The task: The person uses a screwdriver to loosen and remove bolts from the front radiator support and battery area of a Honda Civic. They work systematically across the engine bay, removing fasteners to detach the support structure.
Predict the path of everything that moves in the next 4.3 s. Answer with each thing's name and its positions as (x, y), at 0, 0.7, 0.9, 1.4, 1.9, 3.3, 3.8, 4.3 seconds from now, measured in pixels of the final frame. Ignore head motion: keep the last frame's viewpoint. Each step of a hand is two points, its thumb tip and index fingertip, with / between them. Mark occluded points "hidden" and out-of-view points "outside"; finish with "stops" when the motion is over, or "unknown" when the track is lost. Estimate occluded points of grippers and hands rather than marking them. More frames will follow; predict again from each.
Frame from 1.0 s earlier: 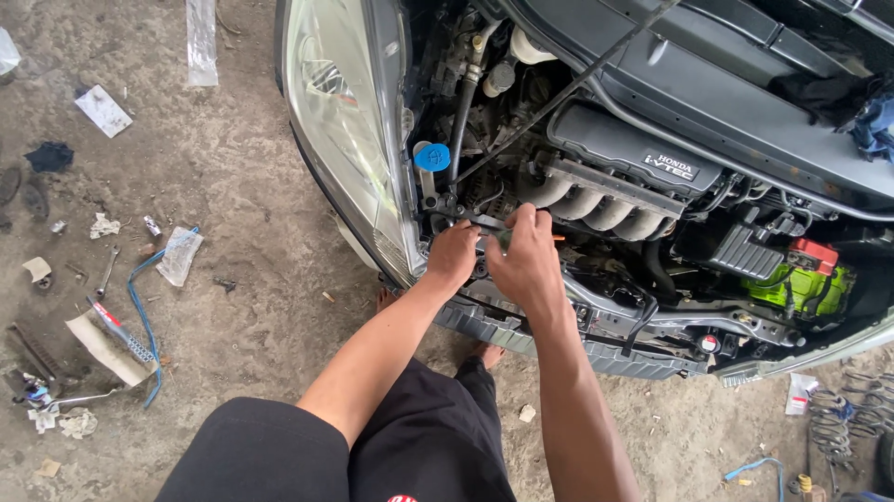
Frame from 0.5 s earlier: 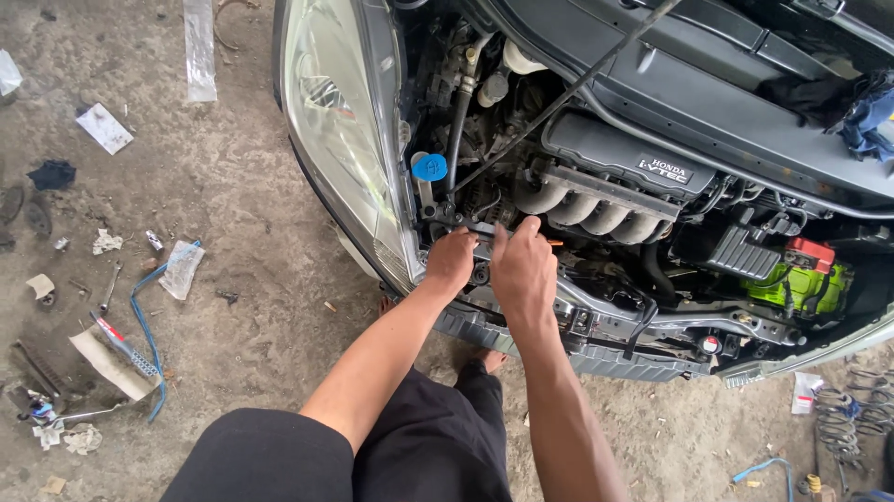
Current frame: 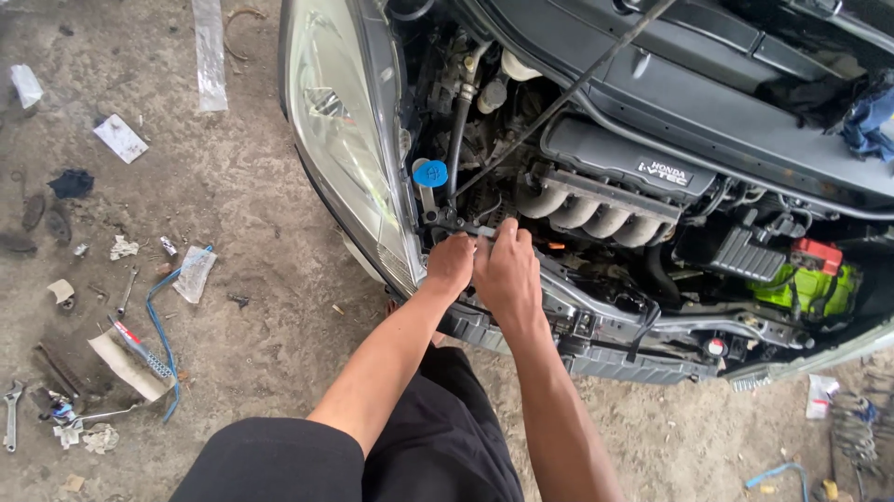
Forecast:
green-handled screwdriver: (483, 240) (503, 239) (500, 242) (477, 232) (477, 226) (479, 213) (493, 225) (497, 224)
left hand: (474, 249)/(470, 252) (476, 247)/(473, 246) (475, 249)/(473, 244) (452, 233)/(450, 219) (457, 232)/(457, 217) (474, 225)/(466, 223) (470, 223)/(471, 220) (465, 224)/(467, 218)
right hand: (482, 241)/(498, 239) (508, 247)/(522, 247) (507, 252)/(513, 244) (485, 241)/(492, 232) (482, 234)/(491, 228) (482, 205)/(494, 206) (484, 229)/(499, 208) (488, 222)/(499, 219)

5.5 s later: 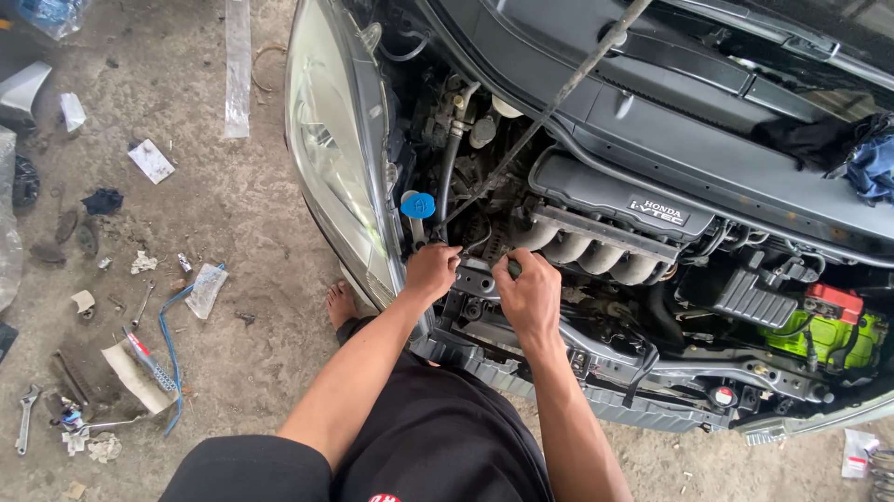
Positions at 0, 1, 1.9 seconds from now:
green-handled screwdriver: (503, 264) (481, 246) (485, 265)
right hand: (506, 257)/(507, 256) (484, 246)/(496, 241) (479, 271)/(499, 259)

